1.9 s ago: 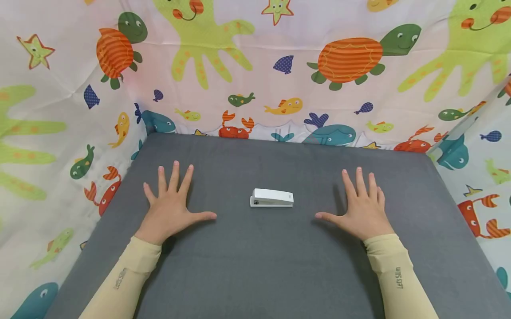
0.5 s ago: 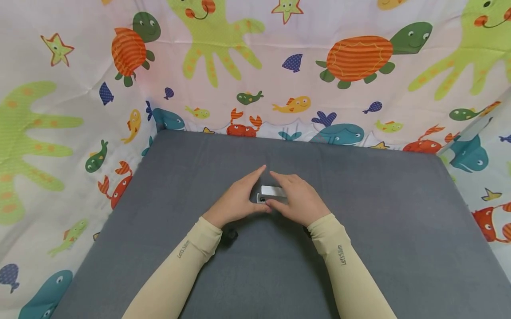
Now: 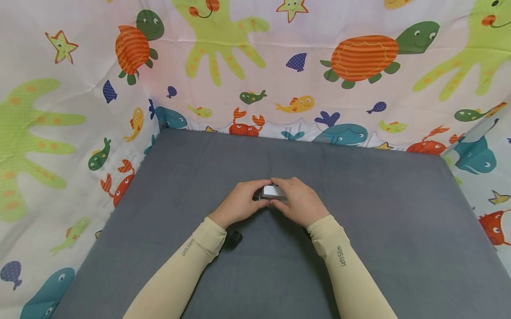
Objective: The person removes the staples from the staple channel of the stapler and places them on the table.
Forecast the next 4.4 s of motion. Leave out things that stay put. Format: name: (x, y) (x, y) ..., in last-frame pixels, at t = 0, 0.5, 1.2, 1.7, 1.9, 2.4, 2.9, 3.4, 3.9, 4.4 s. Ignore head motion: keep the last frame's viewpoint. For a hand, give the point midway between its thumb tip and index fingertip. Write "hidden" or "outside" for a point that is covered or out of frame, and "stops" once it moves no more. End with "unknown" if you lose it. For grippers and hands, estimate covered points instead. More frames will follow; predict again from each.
white stapler: (275, 194) (274, 195) (274, 195) (275, 194) (276, 194) (279, 195) (283, 195) (288, 196) (291, 196) (294, 196)
right hand: (272, 191) (273, 193) (275, 192) (277, 190) (279, 189) (285, 187) (289, 185) (296, 185) (305, 186) (318, 186)

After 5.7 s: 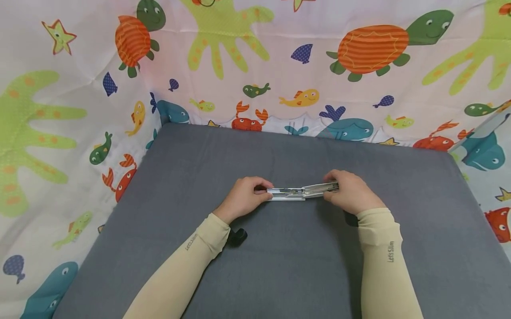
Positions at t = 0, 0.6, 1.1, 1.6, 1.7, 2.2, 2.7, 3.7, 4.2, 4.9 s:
white stapler: (300, 192) (287, 193) (322, 190) stops
right hand: (325, 186) (287, 183) (281, 187) stops

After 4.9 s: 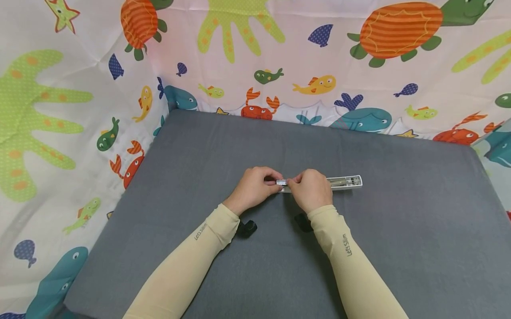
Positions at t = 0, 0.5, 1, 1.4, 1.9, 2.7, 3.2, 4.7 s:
white stapler: (333, 183) (333, 184) (332, 184) (332, 184) (333, 184) (312, 188) (315, 187) (316, 186)
silver strip of staples: (282, 182) (282, 182) (282, 182) (284, 183) (287, 182) (309, 182) (346, 183) (371, 196)
right hand: (292, 183) (291, 183) (291, 184) (293, 183) (295, 183) (318, 182) (355, 183) (381, 195)

